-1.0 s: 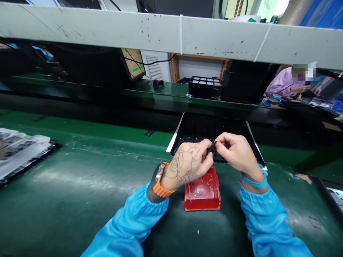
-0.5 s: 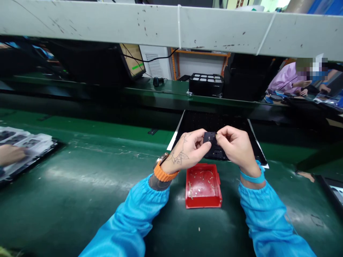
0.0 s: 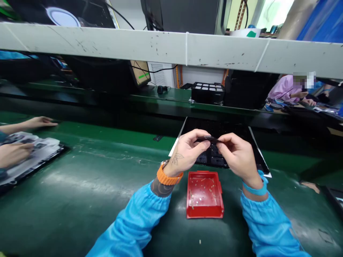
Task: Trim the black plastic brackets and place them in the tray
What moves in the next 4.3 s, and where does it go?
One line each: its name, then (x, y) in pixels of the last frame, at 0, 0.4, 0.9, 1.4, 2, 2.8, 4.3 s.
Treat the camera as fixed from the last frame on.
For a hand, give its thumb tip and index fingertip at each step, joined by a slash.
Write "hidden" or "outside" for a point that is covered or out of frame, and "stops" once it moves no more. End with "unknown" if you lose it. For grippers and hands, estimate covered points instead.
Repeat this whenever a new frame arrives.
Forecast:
black plastic bracket: (208, 140) (210, 141) (217, 146) (218, 149) (215, 150) (215, 154) (211, 158)
left hand: (213, 142)/(209, 138) (209, 142)/(206, 133) (209, 145)/(209, 136) (210, 147)/(209, 147) (213, 147)/(207, 145) (213, 150)/(209, 149) (214, 155)/(216, 158)
right hand: (219, 143)/(217, 146) (223, 144)/(218, 141) (226, 145)/(225, 138) (225, 147)/(226, 147) (224, 148)/(222, 141) (223, 147)/(223, 145) (223, 145)/(219, 148)

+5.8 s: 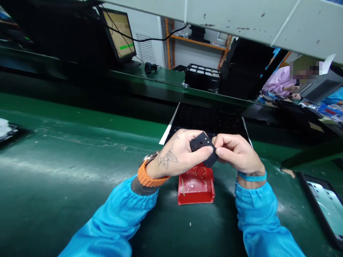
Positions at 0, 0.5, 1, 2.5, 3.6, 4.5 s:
black plastic bracket: (204, 148) (204, 152) (203, 149) (205, 144) (202, 138) (201, 140)
left hand: (212, 148)/(204, 156) (212, 152)/(205, 159) (212, 150)/(204, 157) (212, 144)/(204, 151) (219, 133)/(205, 145) (219, 134)/(208, 145)
right hand: (214, 151)/(218, 157) (218, 154)/(217, 162) (207, 162)/(220, 161) (219, 146)/(218, 148) (208, 151)/(214, 152) (206, 152)/(214, 156)

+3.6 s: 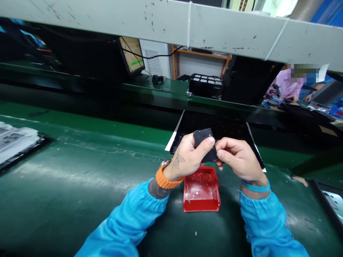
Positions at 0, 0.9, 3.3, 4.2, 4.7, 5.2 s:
black plastic bracket: (205, 144) (205, 146) (205, 139) (212, 135) (214, 137) (216, 136)
left hand: (221, 139)/(209, 150) (221, 140)/(211, 150) (215, 137)/(208, 148) (210, 132)/(201, 135) (214, 135)/(205, 138) (212, 135)/(210, 134)
right hand: (211, 156)/(217, 158) (209, 158)/(217, 161) (208, 147)/(212, 153) (220, 137)/(221, 134) (222, 135)/(222, 131) (225, 137)/(224, 139)

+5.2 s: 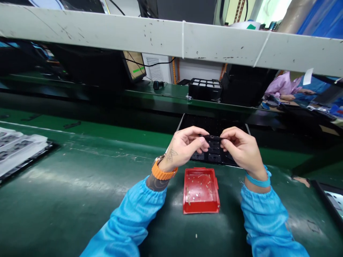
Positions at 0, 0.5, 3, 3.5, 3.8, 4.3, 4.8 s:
black plastic bracket: (72, 125) (72, 125) (72, 125) (75, 120) (98, 109) (203, 141) (203, 139)
left hand: (208, 137)/(208, 136) (207, 140)/(205, 125) unknown

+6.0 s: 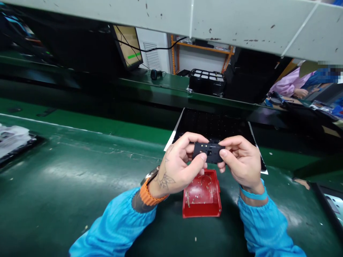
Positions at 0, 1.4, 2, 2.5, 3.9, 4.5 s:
black plastic bracket: (209, 152) (199, 154) (198, 151) (198, 153) (203, 138) (201, 142)
left hand: (209, 155)/(206, 145) (199, 140)/(202, 139) (200, 143)/(203, 143) (201, 142)/(203, 141) (200, 131)/(200, 134) (201, 147)/(205, 128)
right hand: (217, 148)/(219, 146) (205, 162)/(209, 164) (197, 165)/(208, 168) (198, 165)/(207, 169) (211, 145)/(204, 147) (213, 143)/(213, 145)

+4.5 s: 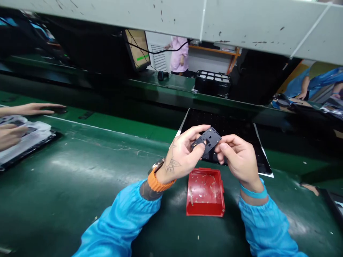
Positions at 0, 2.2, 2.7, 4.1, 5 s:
black plastic bracket: (207, 141) (203, 139) (202, 146) (201, 146) (214, 152)
left hand: (206, 146)/(210, 128) (215, 144)/(213, 138) (211, 148)/(213, 144) (209, 148)/(210, 145) (215, 157)/(220, 150)
right hand: (218, 142)/(218, 144) (213, 143)/(209, 142) (216, 146)/(211, 147) (224, 165)/(226, 170) (220, 152)/(213, 153)

